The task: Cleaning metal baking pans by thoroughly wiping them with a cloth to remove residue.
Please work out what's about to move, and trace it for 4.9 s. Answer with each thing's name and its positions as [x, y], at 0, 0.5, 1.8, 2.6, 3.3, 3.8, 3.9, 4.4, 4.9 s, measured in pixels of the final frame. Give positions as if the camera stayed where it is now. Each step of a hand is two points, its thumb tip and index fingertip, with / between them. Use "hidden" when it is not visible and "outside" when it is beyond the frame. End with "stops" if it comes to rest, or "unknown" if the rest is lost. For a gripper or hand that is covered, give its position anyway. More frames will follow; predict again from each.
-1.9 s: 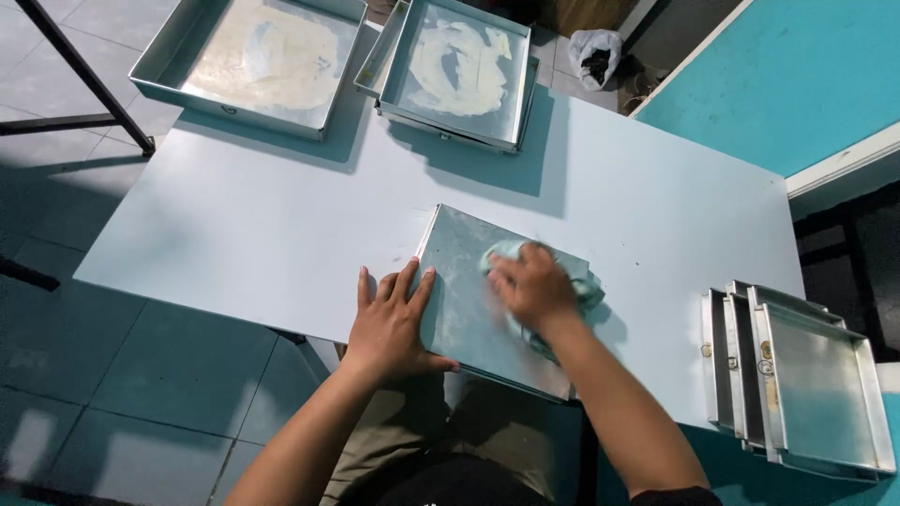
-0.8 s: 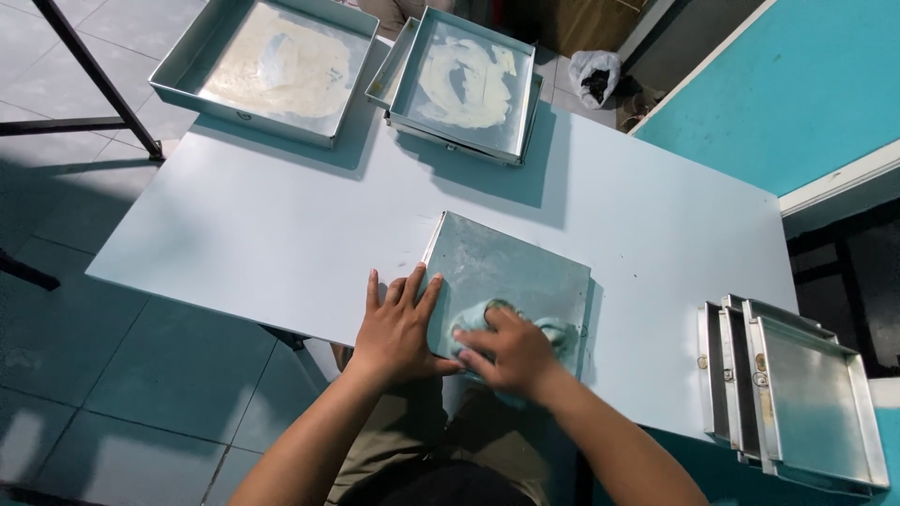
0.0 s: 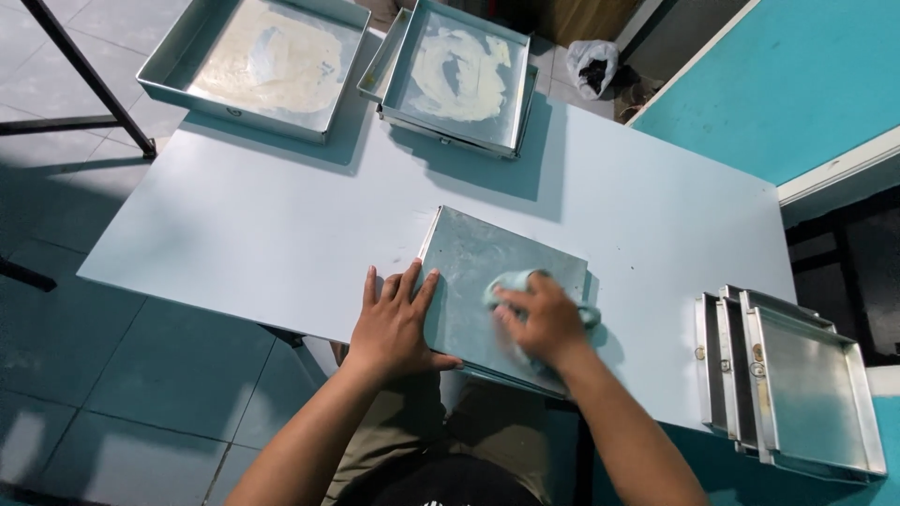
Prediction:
light blue cloth: [534, 304] [579, 310] [510, 314] [498, 287] [482, 265] [501, 258] [495, 262] [505, 251] [495, 274]
left hand: [464, 365]/[436, 274] [464, 367]/[438, 277] [465, 371]/[439, 279] [463, 372]/[438, 281] [458, 370]/[429, 295] [463, 369]/[432, 296] [464, 369]/[433, 295] [465, 365]/[434, 292] [460, 357]/[427, 273]
right hand: [500, 311]/[499, 295] [558, 283]/[559, 270] [461, 331]/[457, 319] [450, 298]/[448, 287] [432, 280]/[429, 268] [452, 250]/[453, 242] [445, 277]/[441, 265] [456, 241]/[457, 229] [457, 284]/[453, 272]

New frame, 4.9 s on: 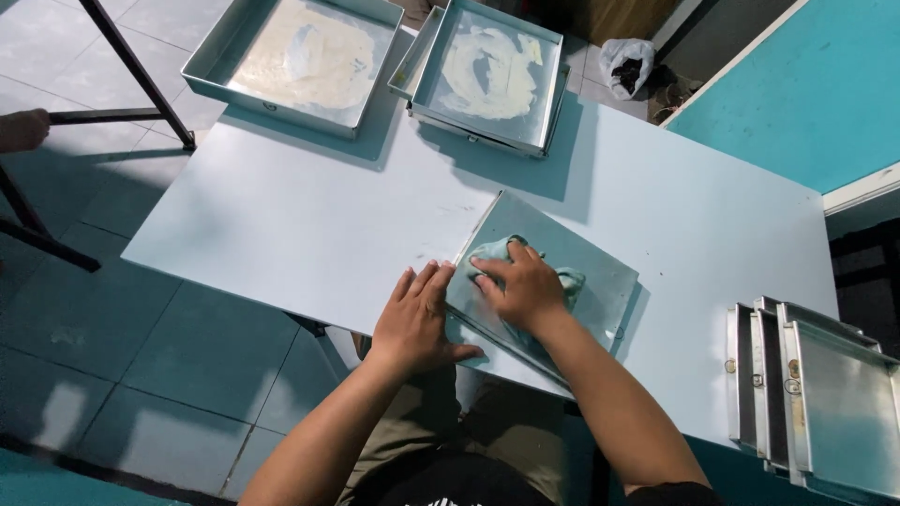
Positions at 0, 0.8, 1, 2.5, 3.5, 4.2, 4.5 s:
shallow square metal baking pan: [540, 291] [543, 307] [543, 304] [544, 301] [569, 288] [571, 301] [588, 303]
light blue cloth: [520, 273] [512, 306] [528, 315] [610, 343] [641, 334] [728, 312] [643, 292]
left hand: [482, 354]/[453, 268] [481, 343]/[463, 276] [484, 346]/[464, 275] [494, 339]/[469, 285] [504, 283]/[471, 263] [507, 306]/[477, 278] [508, 310]/[477, 280]
right hand: [482, 281]/[479, 268] [465, 332]/[460, 315] [491, 346]/[482, 328] [584, 349]/[572, 322] [629, 346]/[632, 313] [688, 311]/[690, 286] [584, 307]/[581, 277]

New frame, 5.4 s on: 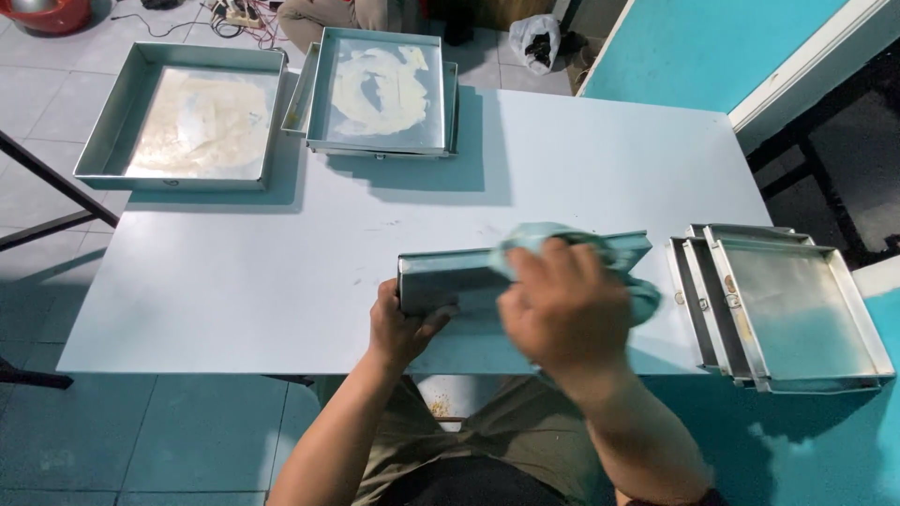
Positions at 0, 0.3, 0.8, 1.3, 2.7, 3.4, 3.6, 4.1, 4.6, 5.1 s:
shallow square metal baking pan: [506, 285] [539, 287] [504, 287] [512, 275] [531, 280] [525, 279] [522, 275] [530, 277] [562, 264] [519, 286]
light blue cloth: [570, 260] [461, 257] [612, 260] [526, 249] [670, 277] [599, 348] [623, 341] [645, 258] [508, 278] [610, 258]
left hand: [445, 312]/[404, 287] [434, 310]/[402, 290] [443, 308]/[406, 288] [443, 309]/[404, 291] [441, 330]/[421, 296] [441, 301]/[430, 298] [438, 292]/[427, 284] [479, 294]/[444, 281] [474, 296]/[447, 285] [471, 296]/[442, 286]
right hand: [529, 278]/[517, 258] [415, 291]/[399, 264] [620, 274]/[595, 248] [488, 286]/[472, 262] [671, 285]/[665, 259] [612, 321]/[606, 303] [657, 322]/[660, 300] [630, 265]/[625, 235] [471, 327]/[452, 295] [604, 269]/[585, 243]

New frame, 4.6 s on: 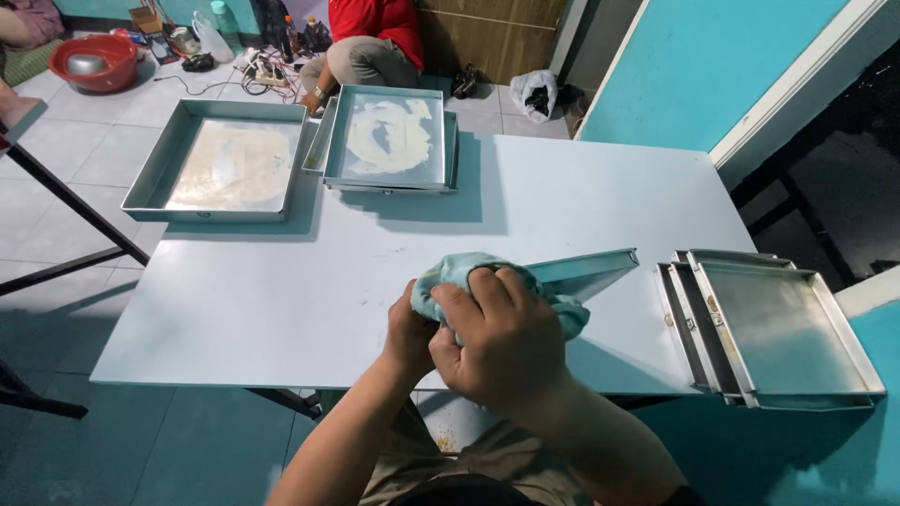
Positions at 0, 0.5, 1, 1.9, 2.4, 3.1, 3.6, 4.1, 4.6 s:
shallow square metal baking pan: [541, 278] [504, 298] [500, 286] [500, 290] [493, 293] [501, 292] [532, 287] [519, 305] [516, 311]
light blue cloth: [485, 281] [579, 269] [566, 261] [589, 258] [566, 260] [608, 263] [665, 272] [624, 369] [653, 316]
left hand: [464, 309]/[440, 298] [462, 308]/[436, 299] [461, 304]/[437, 296] [458, 293]/[430, 285] [455, 297]/[430, 286] [456, 308]/[426, 294] [455, 347]/[445, 327] [440, 327]/[420, 327] [445, 298]/[429, 298]
right hand: [455, 323]/[438, 296] [575, 280]/[557, 257] [563, 266]/[552, 245] [586, 256]/[569, 232] [536, 274]/[516, 254] [607, 264]/[594, 237] [670, 252]/[676, 239] [643, 304]/[614, 291] [661, 310]/[660, 289]

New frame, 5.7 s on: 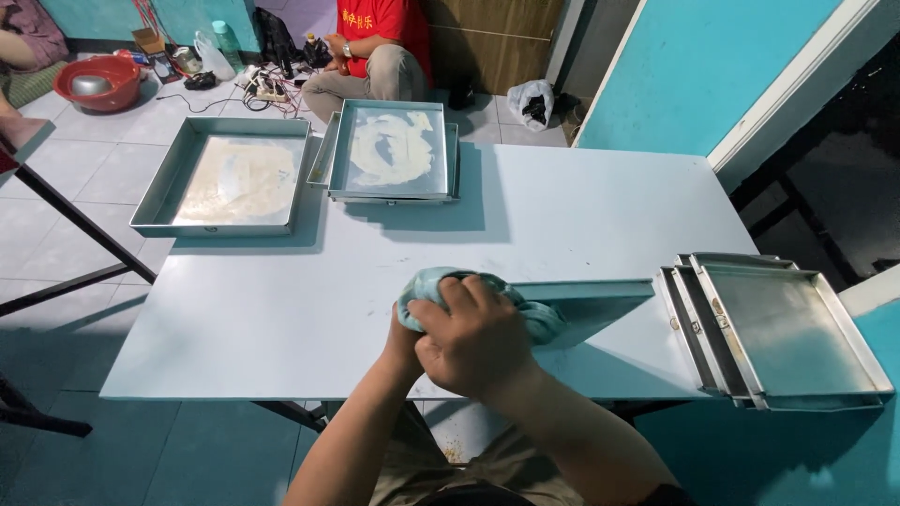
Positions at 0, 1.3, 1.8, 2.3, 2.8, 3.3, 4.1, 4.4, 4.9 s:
shallow square metal baking pan: [541, 306] [533, 294] [507, 303] [512, 308] [556, 313] [517, 321] [540, 313] [506, 319] [521, 300]
light blue cloth: [471, 295] [460, 284] [591, 282] [571, 277] [510, 296] [624, 322] [665, 336] [624, 373] [611, 368]
left hand: [456, 312]/[436, 300] [451, 309]/[429, 292] [468, 301]/[431, 283] [471, 311]/[438, 299] [461, 320]/[439, 306] [468, 325]/[439, 306] [458, 353]/[439, 343] [447, 328]/[438, 297] [462, 295]/[447, 244]
right hand: [439, 332]/[415, 309] [432, 320]/[415, 294] [590, 258]/[580, 245] [562, 292]/[542, 271] [488, 327]/[463, 302] [634, 308]/[616, 288] [686, 318]/[674, 300] [630, 351]/[621, 331] [613, 344]/[600, 330]

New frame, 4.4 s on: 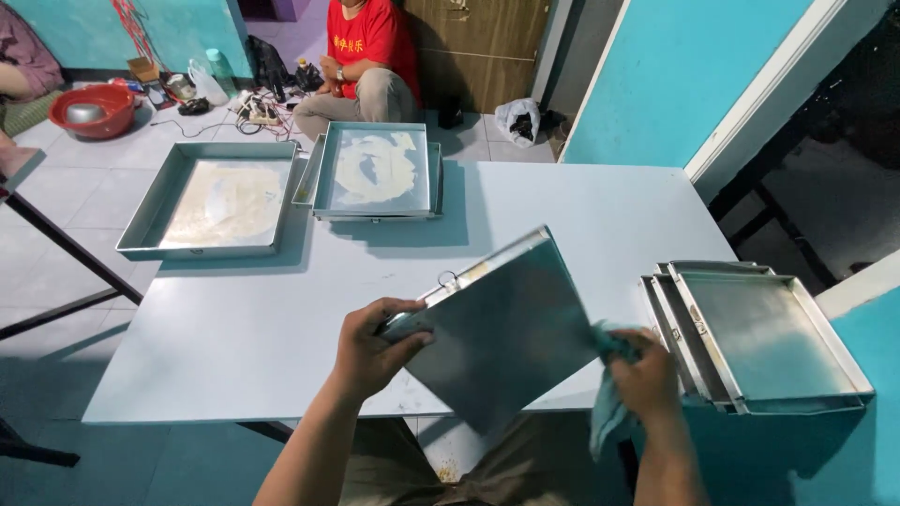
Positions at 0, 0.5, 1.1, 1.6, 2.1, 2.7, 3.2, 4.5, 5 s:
shallow square metal baking pan: [492, 330] [501, 310] [496, 305] [499, 307] [508, 309] [487, 288] [486, 294] [489, 284] [529, 284]
light blue cloth: [612, 379] [598, 375] [614, 290] [555, 285] [597, 283] [501, 278] [588, 271] [489, 287] [449, 296]
left hand: [431, 340]/[421, 310] [443, 307]/[427, 257] [451, 310]/[431, 298] [465, 328]/[440, 319] [466, 321]/[442, 312] [448, 311]/[426, 304] [446, 309]/[427, 302] [452, 309]/[432, 300] [453, 325]/[430, 309]
right hand: [617, 358]/[608, 338] [599, 351]/[586, 338] [619, 299]/[603, 271] [550, 302]/[534, 281] [601, 287]/[592, 262] [475, 299]/[459, 272] [595, 281]/[577, 252] [484, 310]/[473, 284] [439, 340]/[419, 307]

